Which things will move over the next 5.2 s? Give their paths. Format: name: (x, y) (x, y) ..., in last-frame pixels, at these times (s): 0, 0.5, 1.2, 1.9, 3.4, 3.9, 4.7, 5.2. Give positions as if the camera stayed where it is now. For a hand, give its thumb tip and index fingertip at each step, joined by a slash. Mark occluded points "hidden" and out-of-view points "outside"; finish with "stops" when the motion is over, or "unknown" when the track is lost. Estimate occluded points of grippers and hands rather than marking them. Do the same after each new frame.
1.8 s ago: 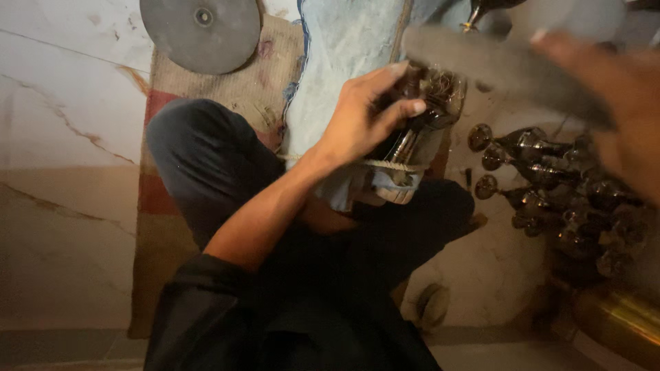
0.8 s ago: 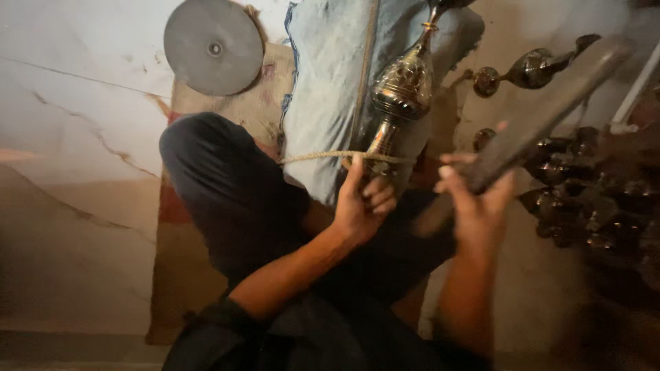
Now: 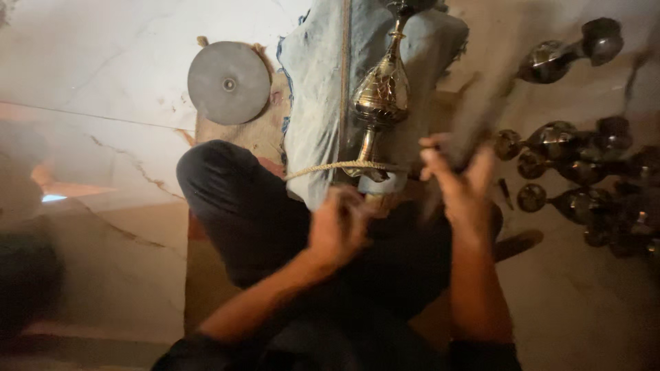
long flat metal bar: (469, 124) (506, 137) (503, 134) (478, 114) (590, 75) (476, 88) (478, 142) (485, 102)
small engraving chisel: (351, 204) (420, 113) (419, 113) (404, 108) (386, 101) (375, 104) (401, 106) (394, 101)
left hand: (363, 202)/(357, 194) (407, 133)/(428, 95) (403, 123)/(424, 100) (388, 123)/(409, 96) (388, 128)/(392, 92) (383, 126)/(380, 104) (388, 131)/(406, 83) (394, 120)/(401, 87)
right hand: (431, 153)/(453, 128) (455, 180)/(525, 147) (476, 163)/(525, 126) (502, 154)/(533, 119) (537, 122)/(552, 96) (536, 112)/(527, 36) (501, 187)/(506, 117) (502, 141)/(538, 92)

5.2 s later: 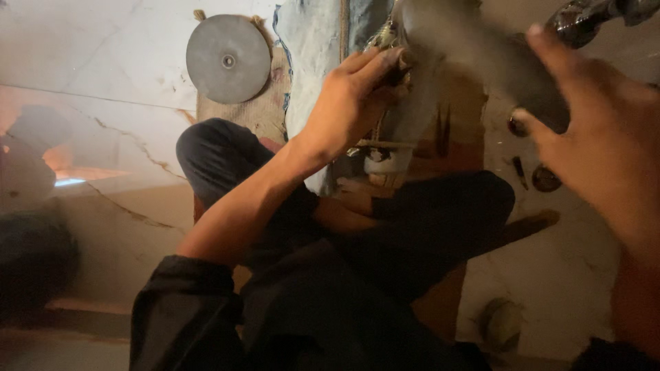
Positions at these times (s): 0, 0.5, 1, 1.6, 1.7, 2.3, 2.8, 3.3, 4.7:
long flat metal bar: (500, 64) (473, 69) (511, 66) (559, 35) (478, 39) (479, 38) (468, 27) (459, 16) (458, 71)
small engraving chisel: (398, 67) (383, 70) (379, 65) (380, 62) (375, 63) (362, 63) (375, 62) (362, 59) (307, 137)
left hand: (398, 89)/(405, 49) (390, 91)/(387, 52) (384, 88)/(380, 44) (390, 85)/(388, 44) (389, 84)/(380, 39) (384, 83)/(367, 43) (386, 86)/(379, 42) (381, 79)/(372, 39) (314, 141)/(319, 126)
right hand: (519, 109)/(563, 48) (516, 101)/(526, 12) (527, 129)/(537, 50) (537, 98)/(534, 25) (518, 83)/(499, 4) (537, 90)/outside (560, 84)/outside (541, 32)/outside (518, 119)/(507, 37)

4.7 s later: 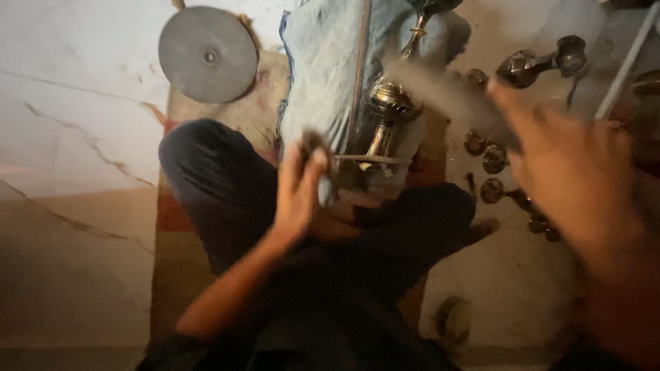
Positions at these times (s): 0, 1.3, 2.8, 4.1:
long flat metal bar: (459, 105) (485, 145) (462, 130) (468, 121)
small engraving chisel: (313, 149) (419, 108) (415, 98) (409, 91)
left hand: (323, 154)/(325, 140) (415, 117)/(436, 96) (401, 122)/(426, 72) (405, 115)/(414, 80)
right hand: (504, 150)/(503, 84) (435, 174)/(498, 148) (479, 175)/(487, 120) (487, 167)/(496, 110)

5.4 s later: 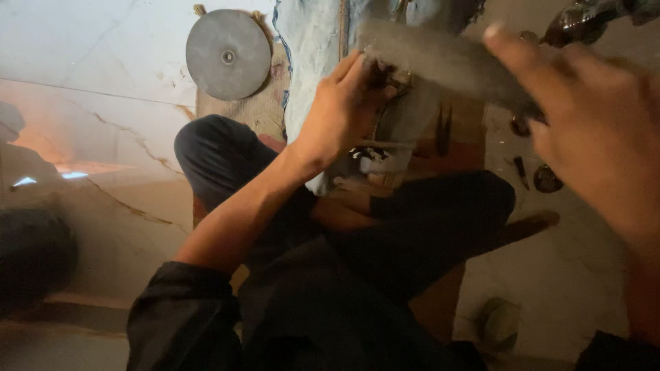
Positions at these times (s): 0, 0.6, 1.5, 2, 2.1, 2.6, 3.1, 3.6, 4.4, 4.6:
long flat metal bar: (459, 67) (486, 79) (502, 32) (595, 4) (463, 50) (527, 29) (472, 92) (464, 81) (477, 108) (613, 55)
small engraving chisel: (377, 74) (383, 58) (382, 58) (373, 60) (368, 71) (297, 36) (405, 4) outside (390, 64) (397, 68)
left hand: (384, 94)/(383, 54) (392, 88)/(390, 36) (392, 86)/(383, 47) (390, 87)/(382, 55) (386, 91)/(379, 47) (326, 44)/(324, 31) outside (454, 12)/outside (394, 92)/(394, 49) (398, 95)/(402, 60)
right hand: (527, 118)/(506, 35) (537, 143)/(526, 64) (537, 90)/(519, 4) (527, 74)/outside (535, 78)/outside (500, 81)/outside (431, 115)/(469, 68) (422, 112)/(455, 63) (515, 166)/(523, 98) (537, 114)/(583, 39)

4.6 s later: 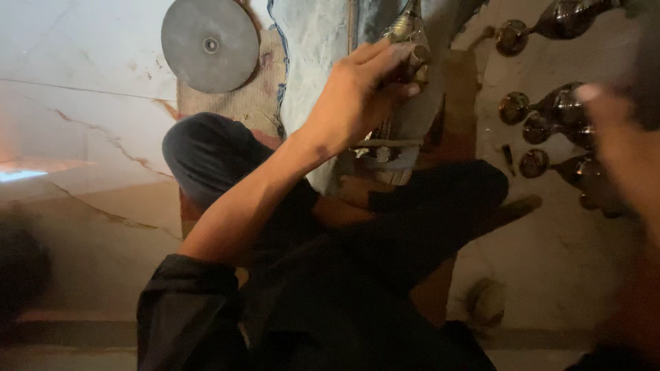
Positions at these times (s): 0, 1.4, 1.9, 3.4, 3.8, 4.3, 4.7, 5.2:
long flat metal bar: (629, 52) (469, 59) (515, 70) (470, 12) (515, 71) (515, 81) (600, 56) (497, 86)
small engraving chisel: (412, 62) (375, 76) (389, 49) (361, 66) (433, 78) (432, 79) (406, 69) (398, 72)
left hand: (411, 89)/(420, 54) (398, 87)/(390, 60) (401, 84)/(394, 26) (384, 85)/(370, 52) (401, 96)/(434, 52) (415, 96)/(437, 62) (408, 98)/(415, 48) (403, 99)/(411, 54)
right hand: (547, 108)/(603, 34) (551, 105)/(506, 12) (597, 133)/(561, 47) (506, 68)/outside (548, 124)/(560, 48) (525, 122)/(576, 86) (539, 105)/(569, 63) (535, 132)/(545, 59)

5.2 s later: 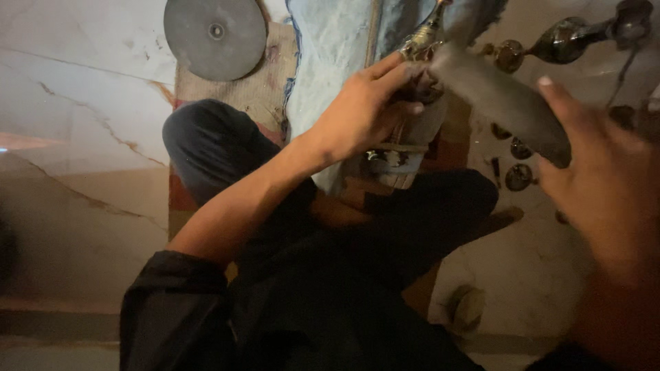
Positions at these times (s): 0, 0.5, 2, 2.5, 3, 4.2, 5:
long flat metal bar: (507, 103) (401, 225) hidden (398, 238) stops
small engraving chisel: (417, 80) (329, 133) (345, 160) (354, 146) (353, 149) hidden hidden
engraved brass vase: (419, 64) (419, 64) (399, 59) outside outside stops
engraved brass vase: (563, 41) (563, 41) (563, 41) (563, 41) (563, 41) (407, 43) (405, 49)
thin rope loop: (387, 146) (387, 146) (337, 154) (383, 147) (383, 146) (353, 166) (348, 163)
left hand: (418, 107)/(432, 64) (342, 135)/(339, 127) (343, 175)/(358, 159) (354, 151)/(357, 135) (358, 150)/(357, 138) (360, 175)/(377, 159) (402, 186)/(425, 158)
right hand: (539, 150)/(558, 83) (393, 239)/(415, 212) (384, 151)/(379, 133) outside outside (379, 161)/(383, 134) (413, 183)/(421, 150)

